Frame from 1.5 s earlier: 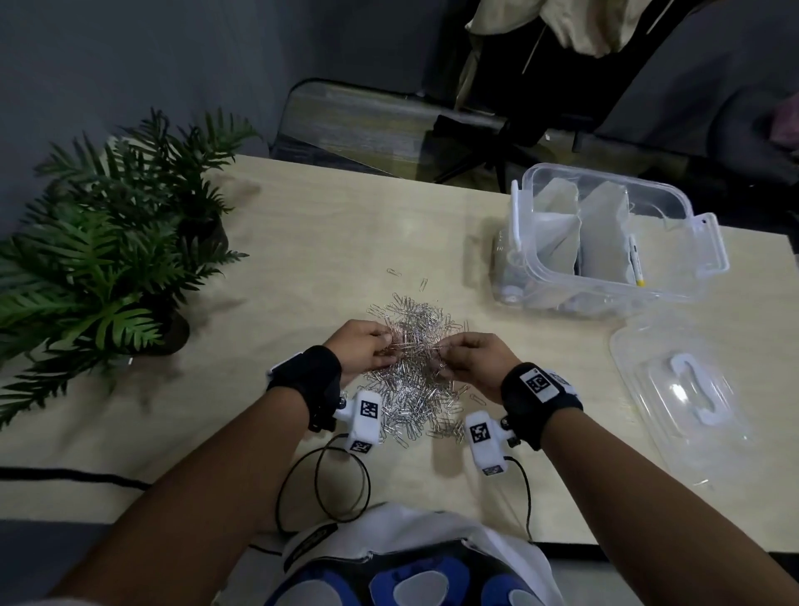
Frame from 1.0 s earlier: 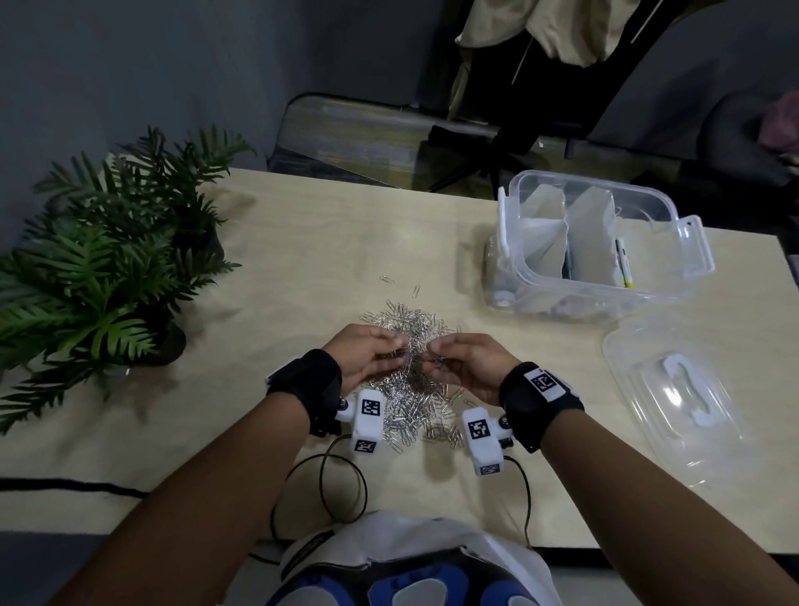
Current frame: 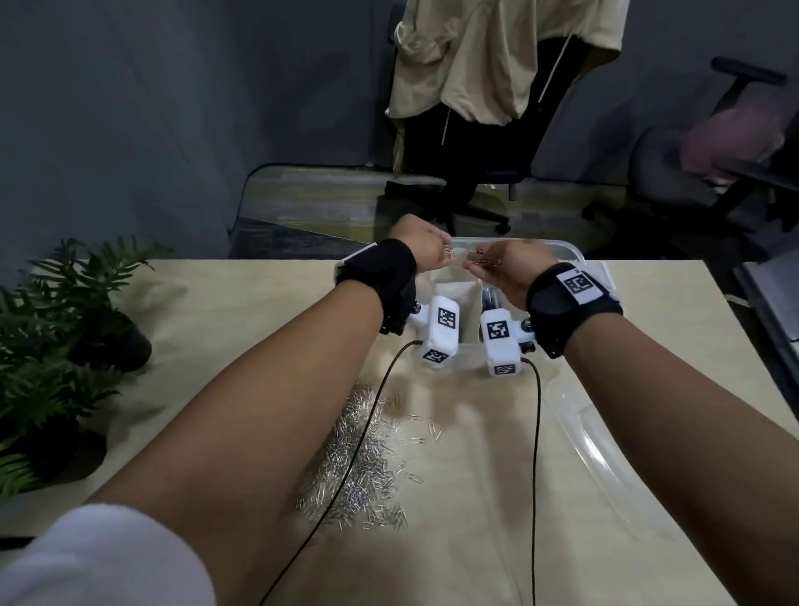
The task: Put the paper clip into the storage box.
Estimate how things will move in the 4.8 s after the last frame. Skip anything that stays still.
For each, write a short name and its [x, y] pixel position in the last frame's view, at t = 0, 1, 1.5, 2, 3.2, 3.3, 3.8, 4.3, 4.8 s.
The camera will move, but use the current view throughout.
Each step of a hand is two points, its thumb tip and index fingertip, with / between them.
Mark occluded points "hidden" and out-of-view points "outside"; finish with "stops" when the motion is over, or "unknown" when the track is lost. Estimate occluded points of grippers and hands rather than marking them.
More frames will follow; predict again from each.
pile of silver paper clips: [360, 465] [360, 465] [342, 461] stops
left hand: [438, 253]/[453, 244] [315, 342]/[324, 335] [327, 404]/[328, 365] [233, 456]/[263, 398] [312, 498]/[304, 458] [315, 528]/[301, 453] [321, 504]/[307, 440] [334, 478]/[318, 404] [320, 437]/[331, 420]
right hand: [481, 252]/[475, 252] [375, 372]/[365, 370] [346, 393]/[353, 350] [425, 420]/[429, 404] [411, 453]/[405, 427] [419, 451]/[423, 419] [376, 522]/[382, 448] [355, 474]/[363, 417] [364, 439]/[364, 433]

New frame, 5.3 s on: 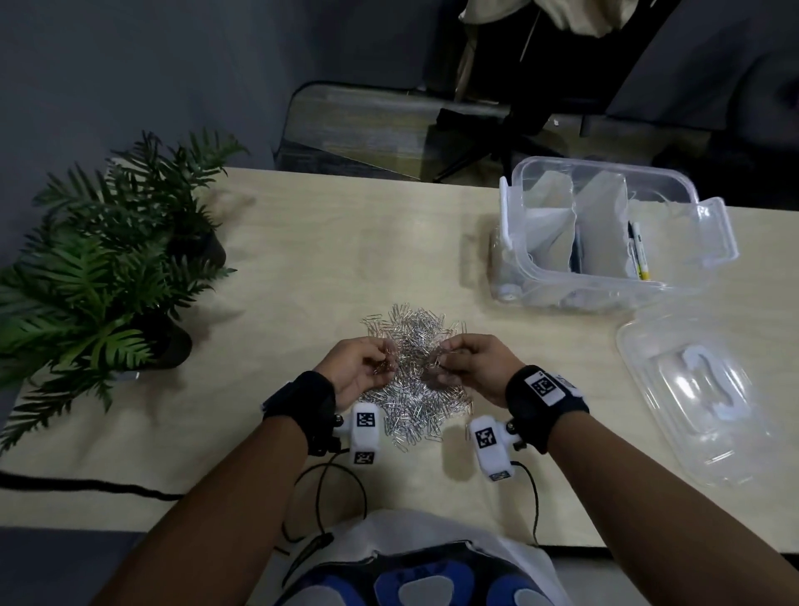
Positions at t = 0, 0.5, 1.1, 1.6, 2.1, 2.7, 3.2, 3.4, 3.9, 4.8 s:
handful of silver paper clips: [415, 361] [417, 361] [418, 317] [589, 194] [566, 185] hidden hidden hidden hidden hidden
left hand: [382, 360]/[393, 351] [404, 339]/[400, 344] [420, 295]/[435, 300] [535, 168]/[543, 168] [556, 163]/[549, 175] [506, 174]/[520, 176] [352, 333]/[378, 301] [369, 342]/[399, 301] [408, 370]/[408, 328] [393, 350]/[405, 339]
right hand: [442, 364]/[441, 352] [438, 356]/[433, 353] [464, 327]/[455, 329] [590, 178]/[577, 179] [570, 161]/[563, 175] [563, 177]/[553, 178] [478, 340]/[477, 323] [446, 375]/[451, 339] [419, 376]/[428, 337] [443, 351]/[444, 343]

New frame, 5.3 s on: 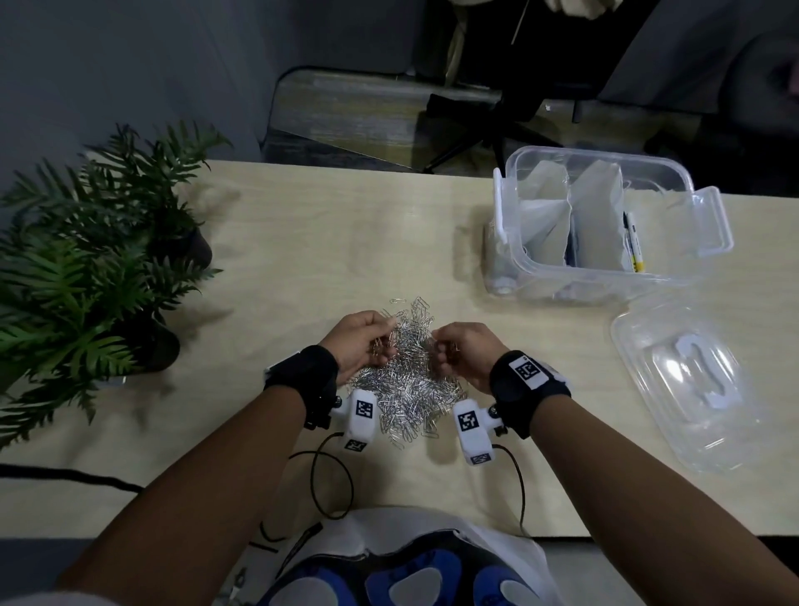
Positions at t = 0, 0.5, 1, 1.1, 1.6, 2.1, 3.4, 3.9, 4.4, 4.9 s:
handful of silver paper clips: hidden hidden [416, 343] [418, 343] [418, 333] [428, 273] hidden hidden hidden hidden
left hand: [395, 324]/[390, 331] [400, 351]/[393, 344] [402, 350]/[402, 338] [400, 347]/[400, 343] [400, 324]/[405, 315] [423, 245]/[441, 262] [503, 148]/[530, 158] [367, 323]/[393, 287] [374, 351]/[405, 321] [370, 396]/[377, 336]
right hand: [435, 338]/[436, 341] [410, 364]/[432, 344] [426, 353]/[427, 351] [429, 352]/[430, 350] [436, 337]/[431, 326] [498, 264]/[478, 259] [571, 170]/[554, 165] [444, 330]/[437, 296] [427, 379]/[414, 324] [461, 422]/[469, 383]

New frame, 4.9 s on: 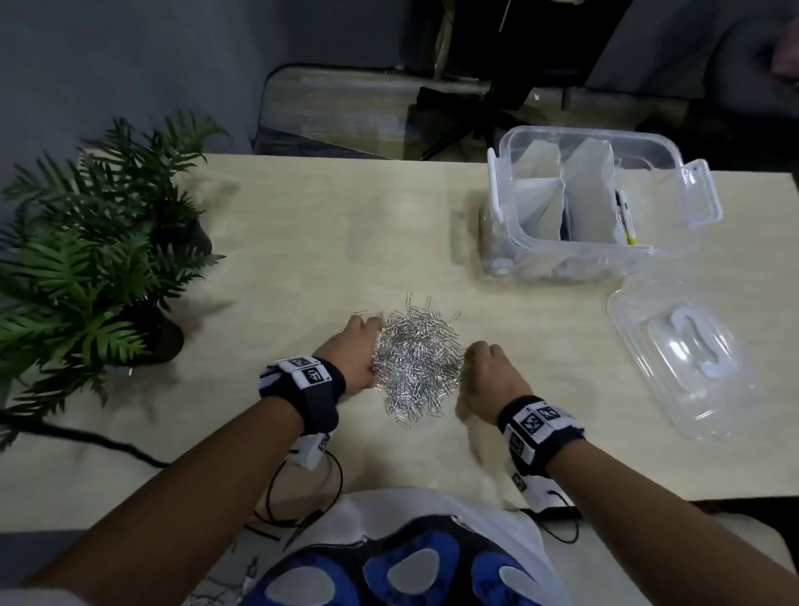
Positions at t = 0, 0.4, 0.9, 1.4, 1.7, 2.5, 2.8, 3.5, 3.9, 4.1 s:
handful of silver paper clips: hidden hidden [417, 338] [417, 341] [417, 335] [584, 151] [571, 153] hidden hidden hidden
left hand: [375, 379]/[380, 320] [413, 375]/[394, 320] [399, 345]/[398, 331] [395, 328]/[402, 324] [402, 315]/[413, 322] [530, 124]/[530, 126] [539, 103]/[527, 116] [527, 122]/[541, 128] [371, 291]/[392, 274] [352, 314]/[375, 265]
right hand: [465, 400]/[471, 362] [419, 371]/[438, 316] [440, 344]/[438, 338] [446, 342]/[439, 332] [447, 323]/[433, 323] [580, 138]/[573, 139] [575, 135]/[567, 140] [580, 129]/[564, 128] [452, 299]/[441, 301] [447, 323]/[451, 300]

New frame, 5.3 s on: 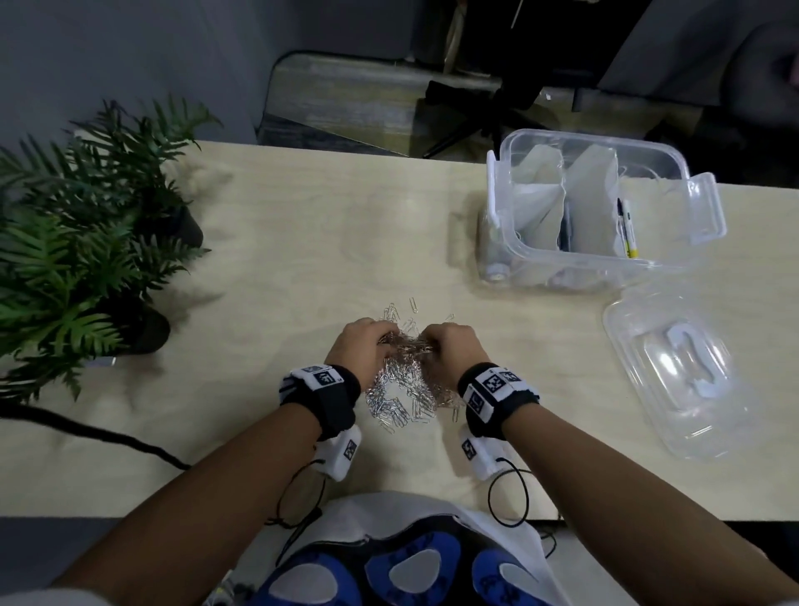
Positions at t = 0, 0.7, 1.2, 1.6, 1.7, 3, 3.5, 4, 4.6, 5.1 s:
handful of silver paper clips: [408, 345] [409, 335] [401, 301] [486, 143] [507, 134] hidden hidden hidden hidden hidden
left hand: [389, 344]/[397, 330] [394, 306]/[401, 319] [403, 277]/[419, 289] [492, 119]/[498, 129] [516, 114]/[519, 119] [374, 252]/[381, 252] [361, 364]/[387, 309] [325, 385]/[336, 337] [358, 391]/[358, 340] [382, 436]/[383, 340]
right hand: [426, 354]/[421, 346] [436, 311]/[422, 328] [446, 300]/[434, 306] [577, 152]/[551, 151] [589, 140]/[568, 135] [451, 293]/[432, 288] [413, 349]/[414, 311] [470, 427]/[482, 396] [447, 392]/[453, 369] [424, 346]/[421, 300]

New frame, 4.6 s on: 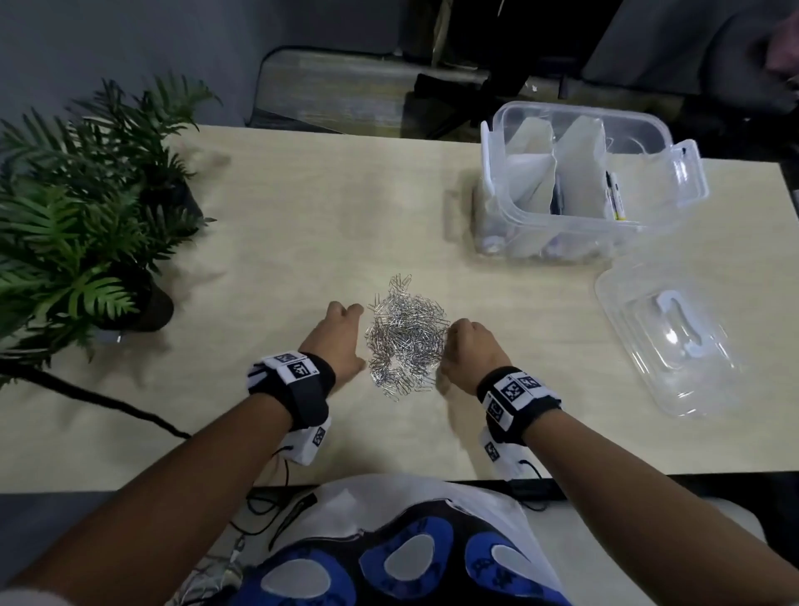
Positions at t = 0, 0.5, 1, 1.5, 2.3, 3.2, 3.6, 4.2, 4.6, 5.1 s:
handful of silver paper clips: hidden hidden hidden [410, 316] [409, 309] [553, 173] [574, 124] hidden hidden hidden
left hand: [362, 362]/[360, 313] [387, 404]/[384, 311] [400, 365]/[389, 290] [390, 318]/[391, 307] [385, 282]/[392, 293] [471, 130]/[482, 136] [521, 111]/[531, 112] [519, 104]/[521, 105] [497, 103]/[520, 100] [355, 304]/[390, 255]
right hand: [448, 359]/[453, 338] [425, 316]/[420, 272] [414, 356]/[426, 295] [427, 322]/[426, 315] [433, 293]/[421, 302] [554, 151]/[535, 156] [567, 110]/[562, 110] [560, 116]/[547, 118] [560, 112]/[544, 108] [451, 315]/[446, 268]

